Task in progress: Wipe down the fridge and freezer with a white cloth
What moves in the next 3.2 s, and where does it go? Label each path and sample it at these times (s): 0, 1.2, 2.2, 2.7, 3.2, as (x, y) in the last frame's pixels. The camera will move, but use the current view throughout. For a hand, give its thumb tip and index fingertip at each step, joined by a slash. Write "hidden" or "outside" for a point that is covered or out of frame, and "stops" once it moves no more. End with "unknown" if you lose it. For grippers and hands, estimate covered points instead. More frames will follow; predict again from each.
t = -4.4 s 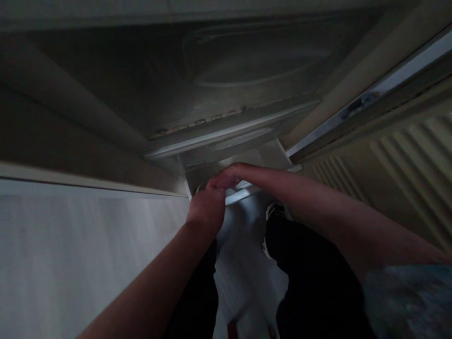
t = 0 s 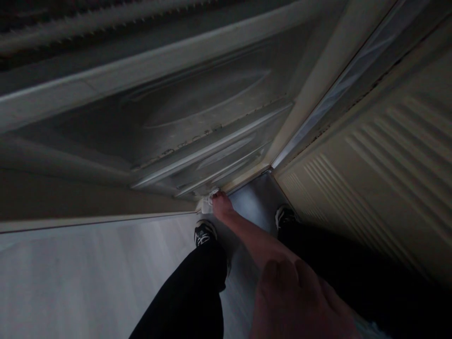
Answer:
cream ribbed freezer door: (374, 179) (374, 179) (374, 179) (375, 167) (373, 152)

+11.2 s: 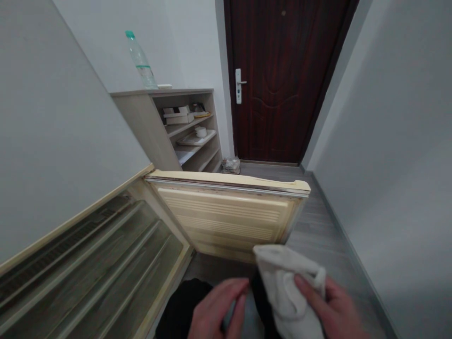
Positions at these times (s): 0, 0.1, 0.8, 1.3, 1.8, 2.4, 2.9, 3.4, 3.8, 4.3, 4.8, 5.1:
white cloth: (291, 287) (338, 243) (237, 188) (172, 190) (288, 184) (277, 219) (240, 211) (170, 195) (173, 199) (190, 240) (215, 277) (243, 250)
cream ribbed freezer door: (226, 217) (226, 217) (229, 216) (229, 213) (222, 210) (220, 202) (231, 196) (239, 200) (242, 202) (234, 196) (235, 195) (223, 199)
left hand: (229, 280)/(234, 269) (213, 250)/(217, 238) (200, 168)/(194, 177) (204, 173)/(193, 180) (200, 167)/(196, 176) (197, 164)/(192, 171) (196, 164)/(191, 173) (201, 165)/(193, 172) (197, 164)/(191, 172) (199, 162)/(194, 170) (198, 162)/(196, 167) (200, 161)/(197, 167)
right hand: (307, 267)/(302, 262) (330, 245)/(332, 237) (225, 202)/(222, 200) (156, 205)/(157, 207) (286, 198)/(279, 192) (273, 223)/(273, 219) unknown

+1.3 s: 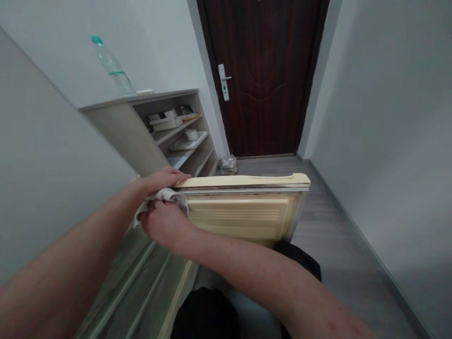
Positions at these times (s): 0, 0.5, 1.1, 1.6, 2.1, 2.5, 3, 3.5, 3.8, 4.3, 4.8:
white cloth: (164, 201) (284, 177) (279, 213) (240, 210) (162, 207) (169, 209) (195, 247) (225, 280) (249, 250) (267, 179) (211, 190)
cream ribbed freezer door: (230, 215) (222, 213) (220, 203) (229, 195) (234, 200) (235, 201) (226, 196) (226, 195) (220, 200) (215, 207) (219, 203)
left hand: (195, 178)/(185, 187) (191, 172)/(189, 182) (188, 169)/(185, 177) (187, 169)/(183, 179) (192, 169)/(184, 178) (188, 169)/(183, 178) (189, 167)/(186, 176) (189, 167)/(188, 173) (191, 166)/(190, 172) stops
right hand: (148, 220)/(150, 220) (284, 193)/(276, 187) (276, 217)/(276, 214) unknown

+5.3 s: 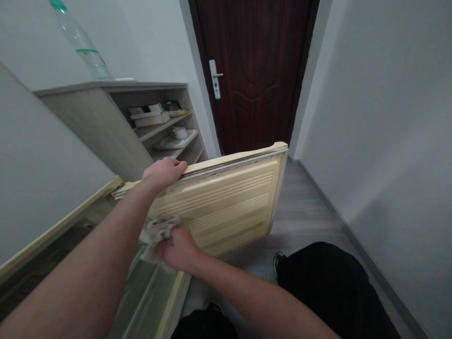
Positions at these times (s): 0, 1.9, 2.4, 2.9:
white cloth: (159, 239) hidden (269, 219) hidden

